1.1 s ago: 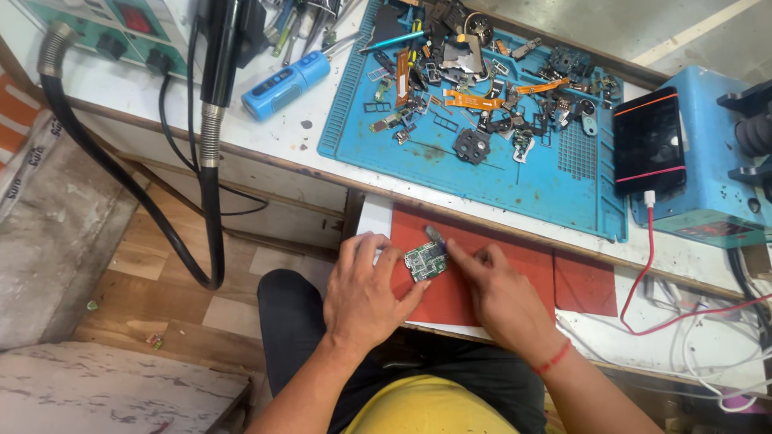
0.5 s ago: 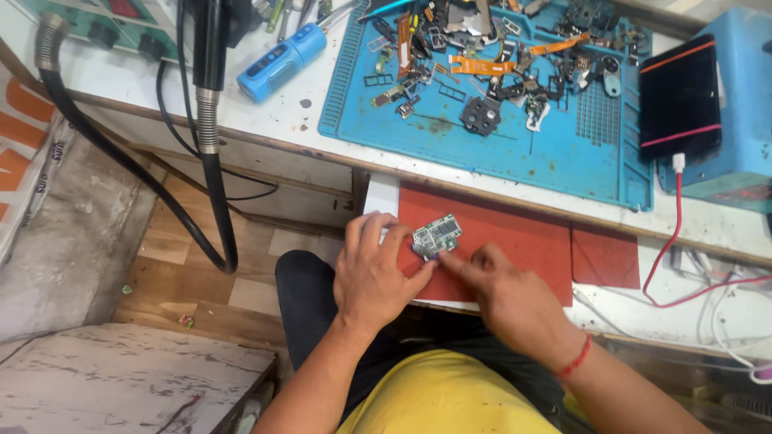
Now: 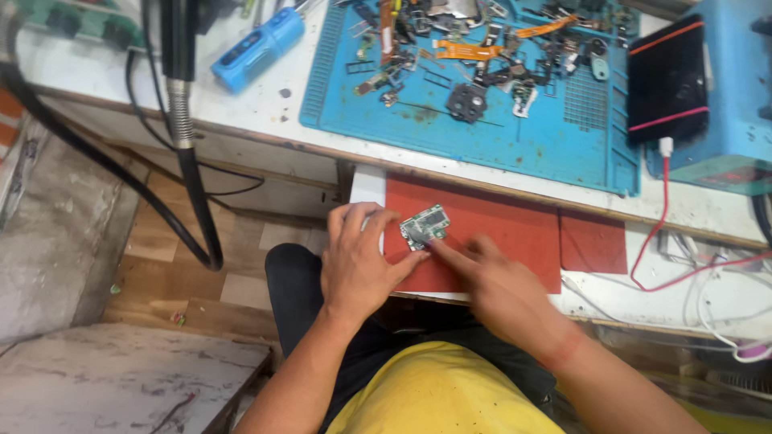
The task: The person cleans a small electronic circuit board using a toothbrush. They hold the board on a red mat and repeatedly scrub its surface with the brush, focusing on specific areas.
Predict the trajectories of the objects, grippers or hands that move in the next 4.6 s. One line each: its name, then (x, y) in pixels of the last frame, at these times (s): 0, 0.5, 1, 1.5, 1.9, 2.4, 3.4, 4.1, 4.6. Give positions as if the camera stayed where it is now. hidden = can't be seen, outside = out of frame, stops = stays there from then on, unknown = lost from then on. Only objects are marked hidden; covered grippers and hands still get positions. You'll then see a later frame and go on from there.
toothbrush: (426, 240) (436, 238) (434, 230) (437, 226) (419, 249) (420, 241) (423, 244) (431, 231) (427, 223)

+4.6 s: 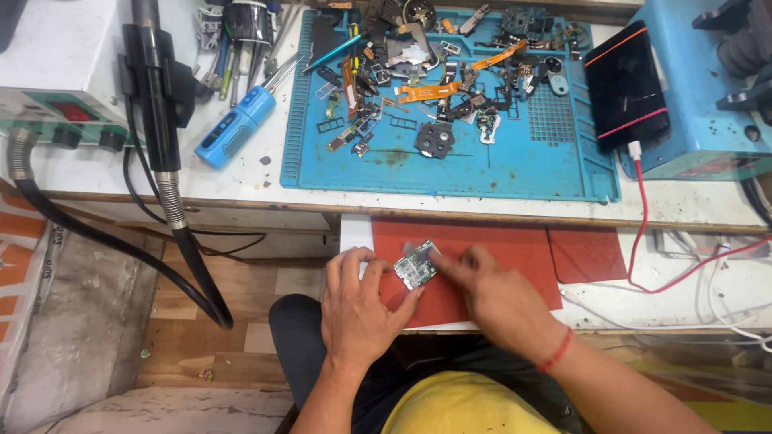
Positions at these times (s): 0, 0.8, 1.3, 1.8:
toothbrush: (422, 254) (427, 265) (420, 268) (423, 278)

